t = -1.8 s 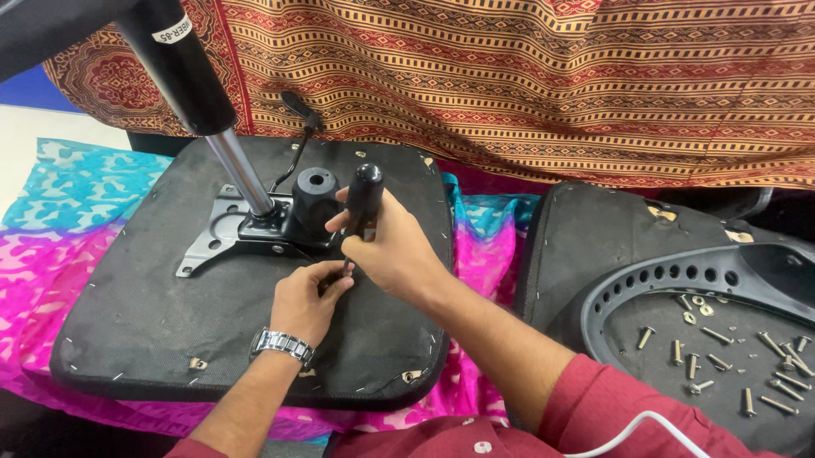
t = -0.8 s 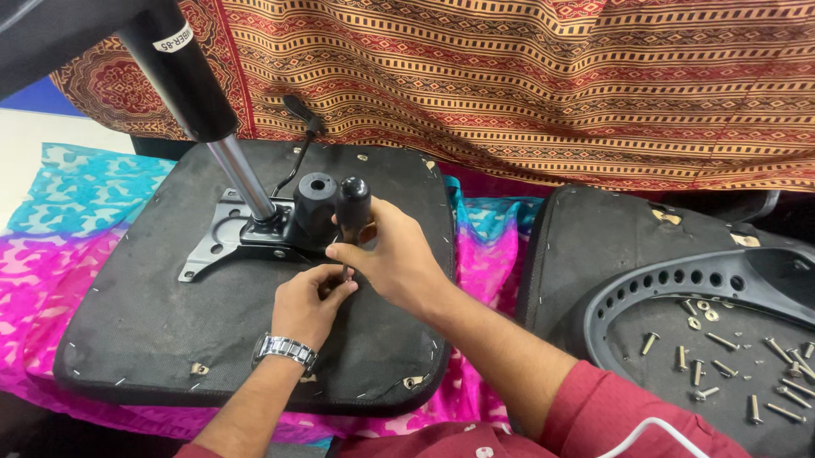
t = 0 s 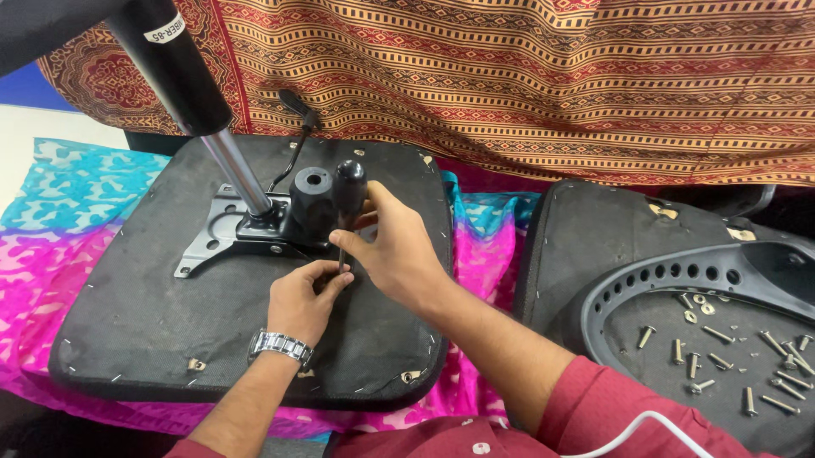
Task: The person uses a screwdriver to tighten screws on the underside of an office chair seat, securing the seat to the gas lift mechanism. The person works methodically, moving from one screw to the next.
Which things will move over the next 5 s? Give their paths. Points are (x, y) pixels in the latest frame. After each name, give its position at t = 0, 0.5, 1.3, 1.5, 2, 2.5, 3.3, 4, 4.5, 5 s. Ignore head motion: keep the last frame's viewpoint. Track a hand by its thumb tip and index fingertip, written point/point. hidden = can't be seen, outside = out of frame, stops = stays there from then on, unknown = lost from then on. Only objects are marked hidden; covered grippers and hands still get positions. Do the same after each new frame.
right hand: (336, 236)/(347, 204) (340, 233)/(342, 200) (338, 231)/(344, 196) (331, 237)/(341, 202) (332, 236)/(346, 204) (340, 227)/(344, 184) (346, 223)/(349, 179) (335, 232)/(350, 199) (330, 220)/(340, 192) (335, 231)/(340, 195)

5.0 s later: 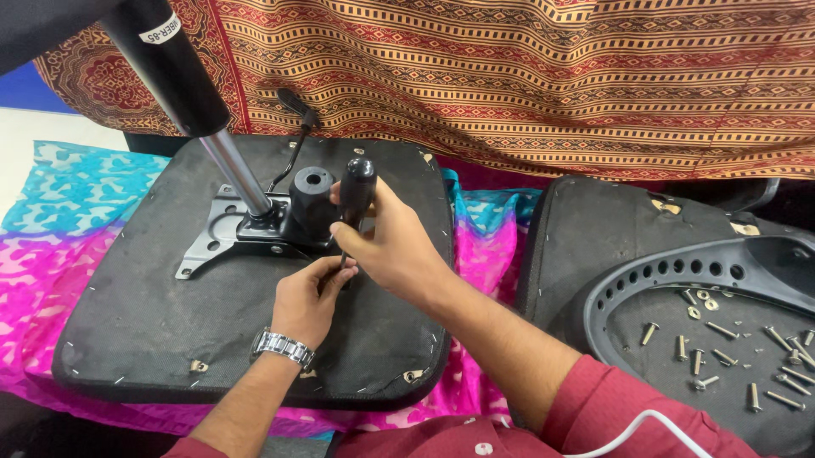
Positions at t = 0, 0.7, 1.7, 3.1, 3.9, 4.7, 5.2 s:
right hand: (336, 229)/(341, 193) (340, 226)/(338, 187) (336, 235)/(353, 206) (346, 217)/(354, 175) (343, 227)/(348, 190) (342, 233)/(340, 190) (329, 242)/(336, 198)

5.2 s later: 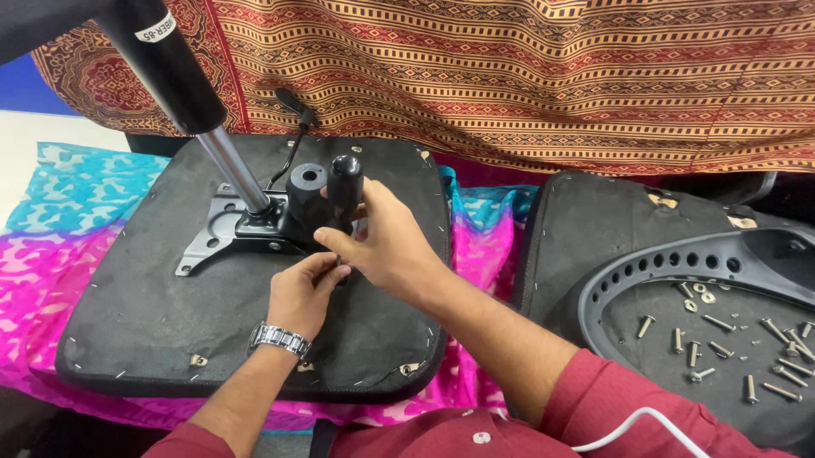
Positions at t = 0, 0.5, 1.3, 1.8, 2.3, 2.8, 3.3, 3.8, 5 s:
right hand: (326, 236)/(332, 194) (326, 232)/(337, 203) (331, 228)/(340, 194) (340, 216)/(349, 174) (347, 220)/(349, 183) (329, 234)/(340, 190) (329, 231)/(339, 198) (326, 234)/(335, 196) (314, 244)/(322, 201)

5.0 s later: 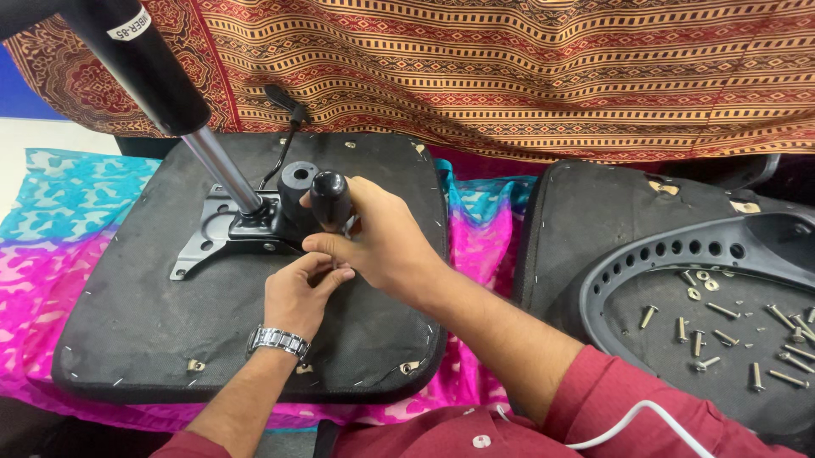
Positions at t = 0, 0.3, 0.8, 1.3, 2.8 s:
black-handled screwdriver: (331, 212) (328, 203) (313, 215) (326, 198) (337, 203)
right hand: (310, 246)/(316, 201) (323, 237)/(326, 192) (307, 250)/(324, 212) (324, 229)/(331, 194) (316, 239)/(326, 206)

